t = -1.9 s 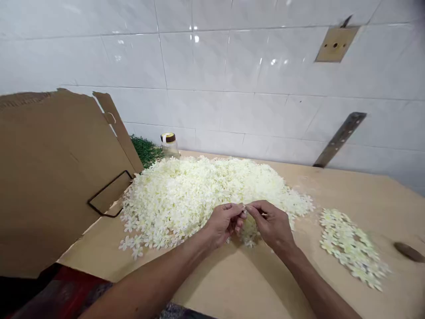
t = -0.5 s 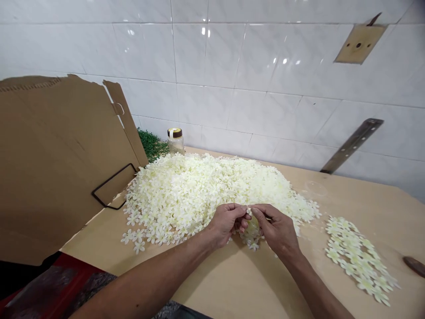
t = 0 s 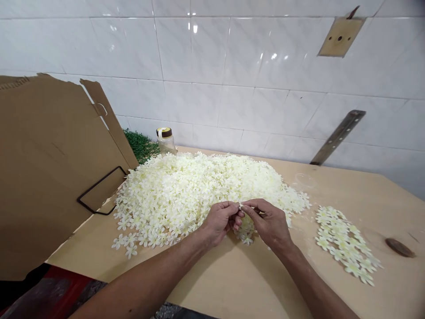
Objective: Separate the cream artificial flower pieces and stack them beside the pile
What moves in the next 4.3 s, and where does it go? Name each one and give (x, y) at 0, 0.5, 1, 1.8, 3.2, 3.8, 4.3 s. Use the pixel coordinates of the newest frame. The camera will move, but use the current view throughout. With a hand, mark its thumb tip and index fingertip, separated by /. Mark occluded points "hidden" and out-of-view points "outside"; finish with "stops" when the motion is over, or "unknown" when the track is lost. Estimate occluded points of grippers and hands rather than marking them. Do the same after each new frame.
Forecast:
small bunch of cream artificial flower pieces: (240, 207) (244, 208) (243, 207) (238, 205) (238, 199) stops
left hand: (242, 206)/(241, 211) (246, 205)/(245, 211) (243, 203)/(243, 210) (240, 198)/(239, 208) (238, 196)/(238, 204) (239, 197)/(238, 205) (236, 196)/(235, 203)
right hand: (246, 207)/(243, 207) (248, 205)/(245, 207) (248, 203)/(246, 206) (261, 197)/(260, 200) (243, 195)/(241, 203) (242, 196)/(243, 206) (240, 195)/(239, 204)

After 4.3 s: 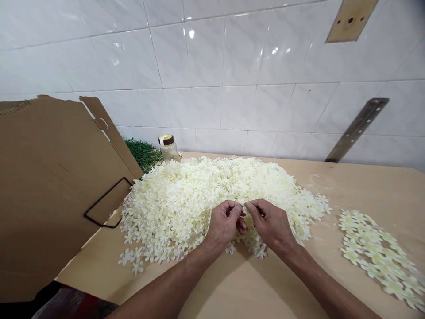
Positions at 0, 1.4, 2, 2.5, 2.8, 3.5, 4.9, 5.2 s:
right hand: (249, 204)/(249, 213) (254, 201)/(254, 211) (260, 200)/(259, 198) (249, 207)/(247, 211) (250, 205)/(248, 213) stops

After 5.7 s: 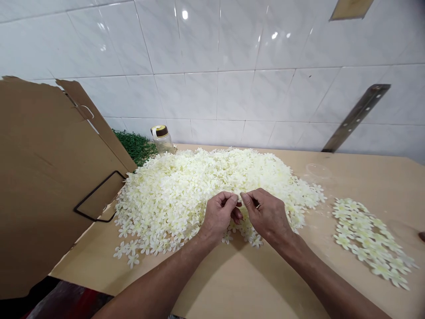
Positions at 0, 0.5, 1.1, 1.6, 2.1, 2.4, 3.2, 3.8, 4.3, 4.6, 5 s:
right hand: (244, 195)/(248, 207) (244, 195)/(247, 208) (243, 199)/(241, 201) (248, 196)/(246, 201) (246, 197)/(246, 203) (250, 193)/(251, 204) (249, 196)/(247, 194) (247, 197)/(245, 203) (248, 197)/(247, 205) stops

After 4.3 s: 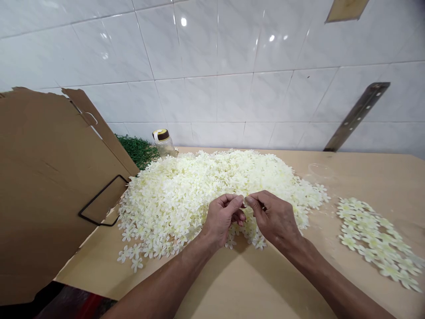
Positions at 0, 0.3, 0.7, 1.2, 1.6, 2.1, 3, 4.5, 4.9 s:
small bunch of cream artificial flower pieces: (244, 201) (245, 201) (245, 201) (244, 200) (243, 201) (241, 200) (244, 204) (250, 206) (253, 213)
right hand: (250, 198)/(249, 207) (251, 199)/(250, 207) (251, 197)/(252, 207) (250, 198)/(249, 204) (250, 197)/(252, 206) (256, 193)/(256, 205) (255, 194)/(255, 204) (251, 198)/(256, 201) (248, 205)/(254, 206)

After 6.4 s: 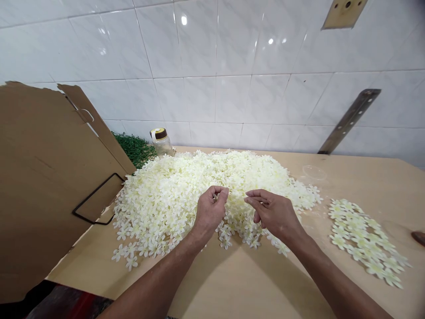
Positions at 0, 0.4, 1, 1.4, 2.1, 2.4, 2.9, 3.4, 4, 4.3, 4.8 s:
small bunch of cream artificial flower pieces: (230, 194) (227, 194) (240, 198) (237, 197) (245, 200) (243, 205) (239, 202) stops
left hand: (229, 190)/(228, 195) (229, 192)/(230, 187) (238, 197)/(237, 193) (232, 193)/(232, 194) (239, 196)/(240, 201) (243, 200)/(244, 207) (240, 198)/(239, 208) (238, 196)/(240, 207) (238, 195)/(239, 209) (241, 198)/(243, 205) (239, 197)/(242, 206)
right hand: (247, 200)/(246, 198) (246, 198)/(244, 198) (243, 200)/(238, 208) (249, 195)/(248, 205) (249, 195)/(253, 212) (243, 200)/(249, 213) (243, 203)/(241, 199) (245, 202)/(241, 206) (243, 201)/(241, 204) (245, 199)/(242, 201) (245, 199)/(243, 204)

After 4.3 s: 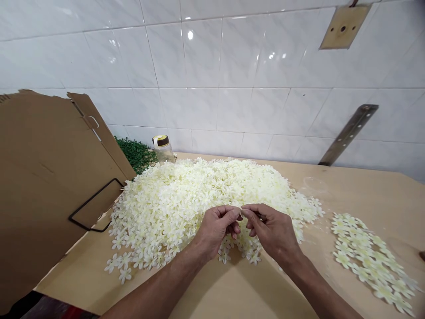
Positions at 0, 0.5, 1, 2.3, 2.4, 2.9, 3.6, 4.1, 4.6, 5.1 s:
left hand: (241, 210)/(243, 217) (239, 208)/(242, 217) (243, 210)/(242, 215) (235, 205)/(240, 214) (236, 205)/(241, 215) (243, 212)/(241, 217) (236, 207)/(235, 215) (239, 207)/(241, 217) (235, 205)/(233, 214) (234, 203)/(231, 214)
right hand: (245, 210)/(242, 212) (245, 210)/(243, 216) (244, 209)/(244, 215) (246, 210)/(255, 226) (247, 209)/(253, 226) (242, 211)/(250, 227) (243, 211)/(249, 225) (245, 211)/(252, 229) (240, 221)/(248, 233) (247, 210)/(256, 227)

